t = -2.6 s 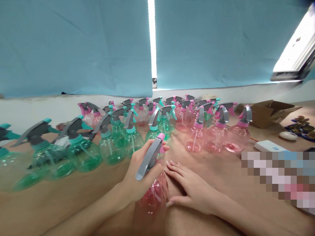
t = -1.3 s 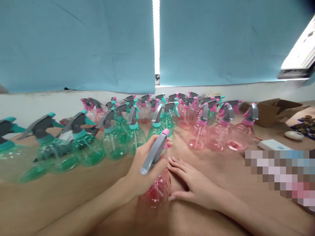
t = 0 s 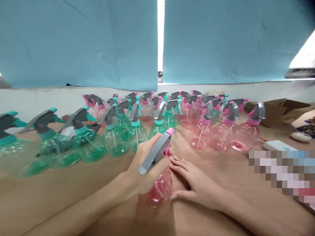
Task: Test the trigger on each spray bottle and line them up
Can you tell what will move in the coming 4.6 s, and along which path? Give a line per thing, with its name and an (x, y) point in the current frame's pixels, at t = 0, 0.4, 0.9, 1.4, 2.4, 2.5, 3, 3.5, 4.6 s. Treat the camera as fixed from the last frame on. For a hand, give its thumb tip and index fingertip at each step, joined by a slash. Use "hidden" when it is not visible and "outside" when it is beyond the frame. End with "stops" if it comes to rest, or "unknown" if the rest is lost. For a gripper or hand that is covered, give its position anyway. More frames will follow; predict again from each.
left hand: (166, 157)/(168, 156) (167, 156)/(173, 148) (167, 156)/(176, 139) (165, 156)/(175, 141) (169, 155)/(172, 154) (168, 154)/(170, 155) (170, 151)/(174, 141) (171, 157)/(172, 136) (165, 159)/(172, 150)

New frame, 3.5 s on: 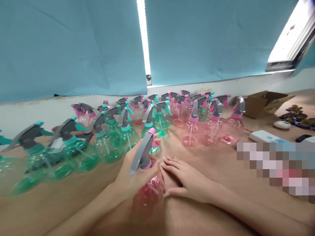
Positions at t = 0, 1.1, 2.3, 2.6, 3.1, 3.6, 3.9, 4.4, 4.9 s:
pink spray bottle with grey trigger head: (149, 176) (147, 177) (149, 173) (149, 173) (149, 173) (148, 177) (149, 175) (157, 171) (172, 150)
left hand: (159, 159)/(159, 138) (153, 162)/(158, 152) (158, 156)/(158, 138) (158, 156)/(158, 137) (158, 156)/(158, 138) (155, 159)/(159, 150) (156, 159)/(156, 153) (164, 150)/(162, 132) (174, 150)/(167, 131)
right hand: (164, 200)/(162, 165) (164, 199)/(162, 166) (164, 199)/(161, 165) (164, 202)/(162, 166) (164, 203)/(162, 165) (165, 206)/(161, 166) (164, 209)/(161, 163) (159, 209)/(158, 155) unknown

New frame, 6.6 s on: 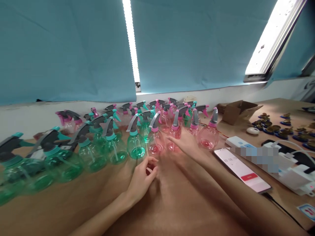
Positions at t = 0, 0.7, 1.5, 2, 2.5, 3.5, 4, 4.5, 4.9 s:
pink spray bottle with grey trigger head: (174, 135) (171, 134) (174, 139) (165, 164) (140, 185) (132, 185) stops
left hand: (157, 167)/(157, 164) (159, 153)/(157, 152) (158, 140)/(147, 134) (156, 153)/(152, 149) (146, 165)/(146, 151) (138, 164)/(140, 162) (137, 164)/(138, 163) (138, 164)/(135, 167) (138, 163)/(142, 155)
right hand: (168, 136)/(175, 127) (169, 135)/(174, 129) (171, 141)/(176, 133) (159, 169)/(166, 157) (124, 214)/(137, 177) (153, 115)/(147, 113) (151, 114)/(144, 114) (152, 105)/(150, 102) (160, 144)/(165, 129)

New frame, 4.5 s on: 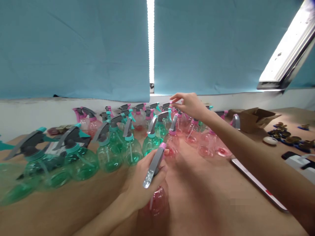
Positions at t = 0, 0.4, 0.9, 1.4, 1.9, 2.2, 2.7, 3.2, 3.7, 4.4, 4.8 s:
pink spray bottle with grey trigger head: (156, 187) (156, 188) (156, 187) (156, 187) (157, 190) (158, 187) (158, 187) (158, 187) (159, 185) (167, 198) (166, 195)
left hand: (164, 167)/(160, 169) (164, 166)/(167, 158) (164, 167)/(164, 166) (161, 170)/(163, 168) (164, 173)/(166, 171) (165, 165)/(166, 162) (166, 165)/(168, 158) (168, 168)/(169, 146) (168, 170)/(170, 146) (172, 183)/(170, 178) (171, 181)/(172, 164)
right hand: (173, 106)/(169, 103) (176, 146)/(180, 131) (169, 151)/(174, 135) (176, 182)/(176, 167) (172, 201)/(168, 175) (173, 206)/(169, 174) unknown

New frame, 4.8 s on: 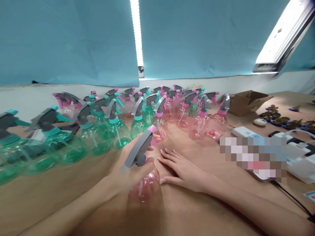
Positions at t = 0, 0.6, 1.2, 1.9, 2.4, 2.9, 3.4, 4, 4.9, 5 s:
left hand: (150, 159)/(153, 143) (151, 158)/(155, 148) (151, 158)/(154, 147) (150, 162)/(151, 156) (151, 162)/(152, 153) (152, 158)/(153, 149) (152, 158)/(149, 157) (151, 159)/(150, 156) (149, 161)/(149, 154) (149, 160)/(150, 152)
right hand: (161, 184)/(158, 159) (162, 181)/(160, 158) (164, 175)/(162, 155) stops

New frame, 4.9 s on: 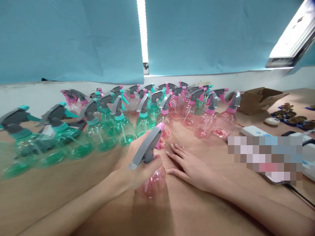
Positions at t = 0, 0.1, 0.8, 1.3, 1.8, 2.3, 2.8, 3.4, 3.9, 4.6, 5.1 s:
pink spray bottle with grey trigger head: (150, 168) (150, 167) (151, 166) (151, 165) (151, 165) (151, 166) (152, 166) (159, 162) (179, 148) (188, 122) (183, 118)
left hand: (155, 158)/(155, 151) (155, 157)/(156, 149) (156, 156)/(157, 151) (157, 152)/(160, 142) (157, 152)/(160, 139) (157, 153)/(160, 144) (157, 152)/(160, 145) (166, 147)/(167, 133) (184, 133)/(182, 118) (174, 153)/(178, 144) (172, 157)/(178, 151)
right hand: (168, 173)/(167, 153) (168, 173)/(167, 153) (169, 173)/(167, 153) (168, 173)/(167, 153) (168, 173)/(167, 153) (169, 173)/(168, 153) (168, 174)/(167, 154) (167, 184)/(166, 150) (171, 171)/(178, 144) (185, 132)/(192, 118) (179, 126)/(188, 116)

